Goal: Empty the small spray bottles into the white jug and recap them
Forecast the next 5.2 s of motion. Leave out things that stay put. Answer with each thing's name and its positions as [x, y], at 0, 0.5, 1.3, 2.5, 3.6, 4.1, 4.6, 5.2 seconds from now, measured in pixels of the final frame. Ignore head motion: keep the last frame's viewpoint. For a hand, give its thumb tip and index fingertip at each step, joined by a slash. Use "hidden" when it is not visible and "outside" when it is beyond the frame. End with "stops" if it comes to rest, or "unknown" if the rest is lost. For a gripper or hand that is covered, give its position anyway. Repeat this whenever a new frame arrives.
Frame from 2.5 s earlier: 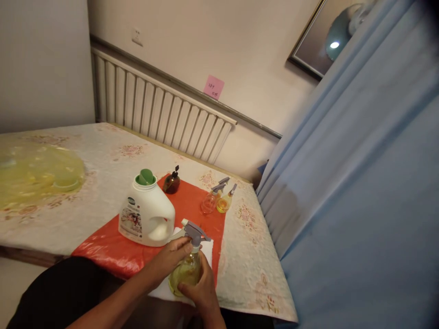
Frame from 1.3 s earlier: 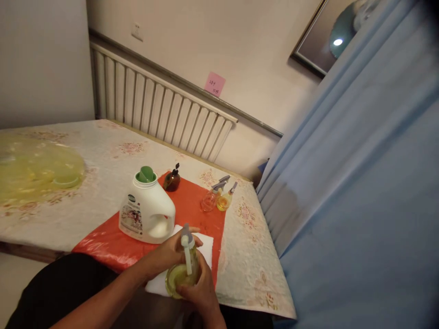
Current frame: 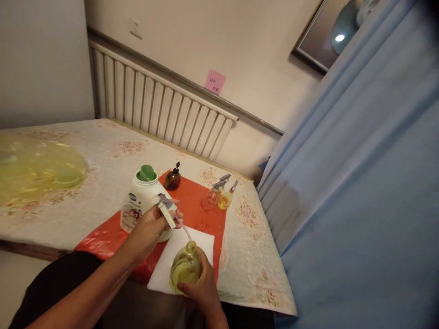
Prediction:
yellow-green translucent bottle: [185, 270] [185, 268] [191, 203] [168, 172] [168, 172] [167, 171] [165, 169] [161, 168]
gray spray head with pale green trigger: [165, 204] [140, 205] [78, 245] [71, 242] [77, 243] hidden hidden [71, 242]
left hand: [179, 212]/[179, 204] [160, 211]/[163, 205] [103, 245]/[107, 235] [84, 236]/[98, 228] [90, 238]/[103, 228] unknown
right hand: [181, 287]/[194, 247] [181, 286]/[193, 246] [186, 210]/[191, 189] [176, 181]/[167, 162] [181, 179]/[170, 160] [180, 177]/[168, 158] [180, 174]/[167, 157] [176, 172]/[161, 155]

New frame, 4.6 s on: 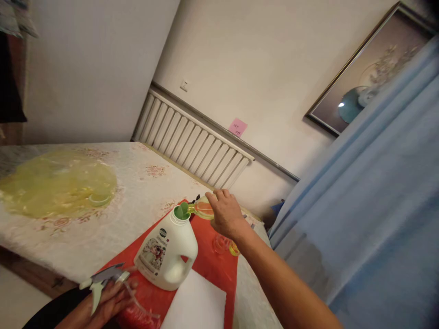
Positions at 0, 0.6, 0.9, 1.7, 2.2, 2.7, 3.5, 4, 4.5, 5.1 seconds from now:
yellow-green translucent bottle: [204, 208] [202, 206] [201, 206] [199, 205] [201, 209] [213, 267] [211, 310] [209, 311] [204, 316] [207, 314]
gray spray head with pale green trigger: hidden [105, 276] [105, 276] [107, 275] [105, 277] [114, 272] [162, 260] [168, 264] [195, 292] [203, 288]
right hand: [217, 216]/[207, 197] [215, 213]/[204, 195] [215, 213]/[203, 195] [208, 207]/[200, 195] [213, 217]/[204, 199] [207, 286]/[219, 250] outside/[219, 289] outside/[218, 289] outside/[213, 292] outside/[212, 288]

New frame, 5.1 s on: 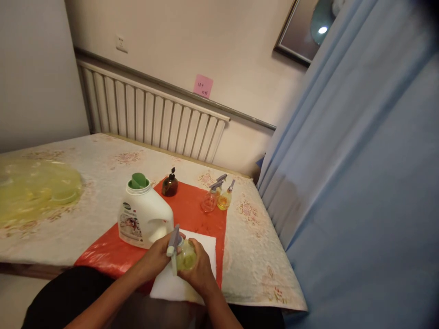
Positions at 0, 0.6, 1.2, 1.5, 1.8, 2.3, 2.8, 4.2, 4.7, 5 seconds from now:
gray spray head with pale green trigger: [174, 240] [196, 238] [196, 243] [195, 245] [194, 244] [192, 241] [191, 240] [193, 241] stops
left hand: [181, 249]/[185, 241] [196, 246]/[197, 243] [197, 251]/[201, 244] [194, 256]/[198, 242] [192, 254]/[197, 242] [191, 254]/[195, 249] [193, 251]/[195, 243] [193, 252]/[198, 246] [193, 256]/[195, 241] [195, 256]/[195, 240]
right hand: [178, 272]/[189, 239] [198, 254]/[200, 231] [195, 249]/[191, 245] [193, 251]/[195, 246] [191, 250]/[195, 246] [190, 249]/[193, 242] [194, 248]/[190, 240] [189, 248]/[192, 247] [193, 250]/[187, 248] [193, 252]/[193, 249]

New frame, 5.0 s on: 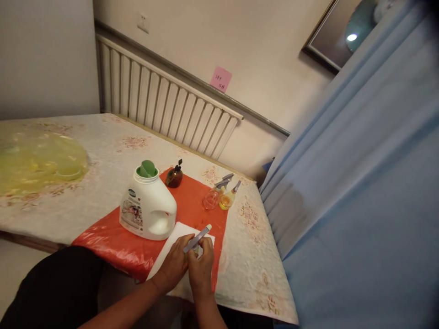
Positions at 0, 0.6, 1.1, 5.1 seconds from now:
yellow-green translucent bottle: [188, 257] [188, 256] [189, 253] [167, 180]
gray spray head with pale green trigger: [196, 239] [195, 239] [196, 238] [170, 167]
left hand: [194, 254]/[196, 236] [193, 253]/[195, 236] [191, 252]/[192, 234] [185, 248]/[186, 241]
right hand: [193, 250]/[194, 246] [191, 249]/[189, 241] [192, 249]/[190, 240] [216, 192]/[216, 192]

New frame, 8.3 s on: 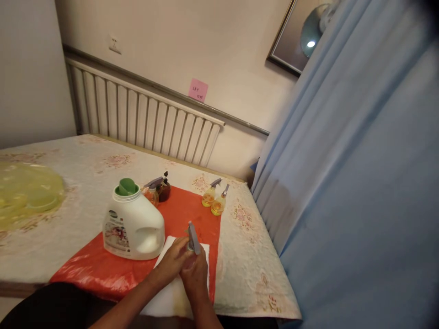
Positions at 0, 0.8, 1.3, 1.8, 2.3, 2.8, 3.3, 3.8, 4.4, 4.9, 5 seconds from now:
gray spray head with mint collar: [193, 238] [192, 232] [187, 213] [181, 209] [180, 207] [180, 208] [179, 208] [180, 207] [178, 207] [170, 204] [170, 205]
left hand: [192, 251]/[196, 242] [192, 247]/[194, 239] [190, 229]/[192, 222] [188, 223]/[188, 220] [187, 220]/[187, 216] [187, 221]/[186, 216] [188, 226]/[188, 221] [187, 221]/[187, 216] [186, 220]/[186, 215] [182, 221]/[181, 215] [181, 218]/[179, 212]

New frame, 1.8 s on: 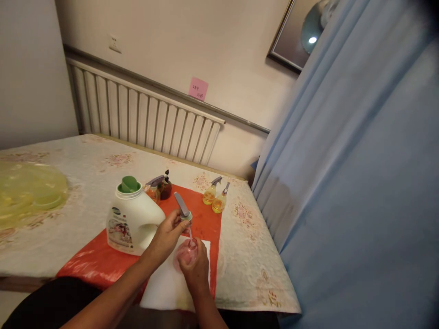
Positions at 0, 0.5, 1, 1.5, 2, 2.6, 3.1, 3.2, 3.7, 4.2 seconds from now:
gray spray head with mint collar: [182, 206] [181, 204] [181, 205] [180, 205] [181, 203] [179, 203] [171, 201] [171, 202] [171, 203] [165, 204]
left hand: [189, 219]/[189, 216] [188, 217]/[188, 212] [188, 217]/[188, 212] [189, 222]/[189, 217] [188, 218]/[188, 212] [187, 217]/[187, 212] [183, 217]/[182, 212] [182, 214]/[181, 209] [182, 215]/[181, 210] [177, 215]/[176, 212]

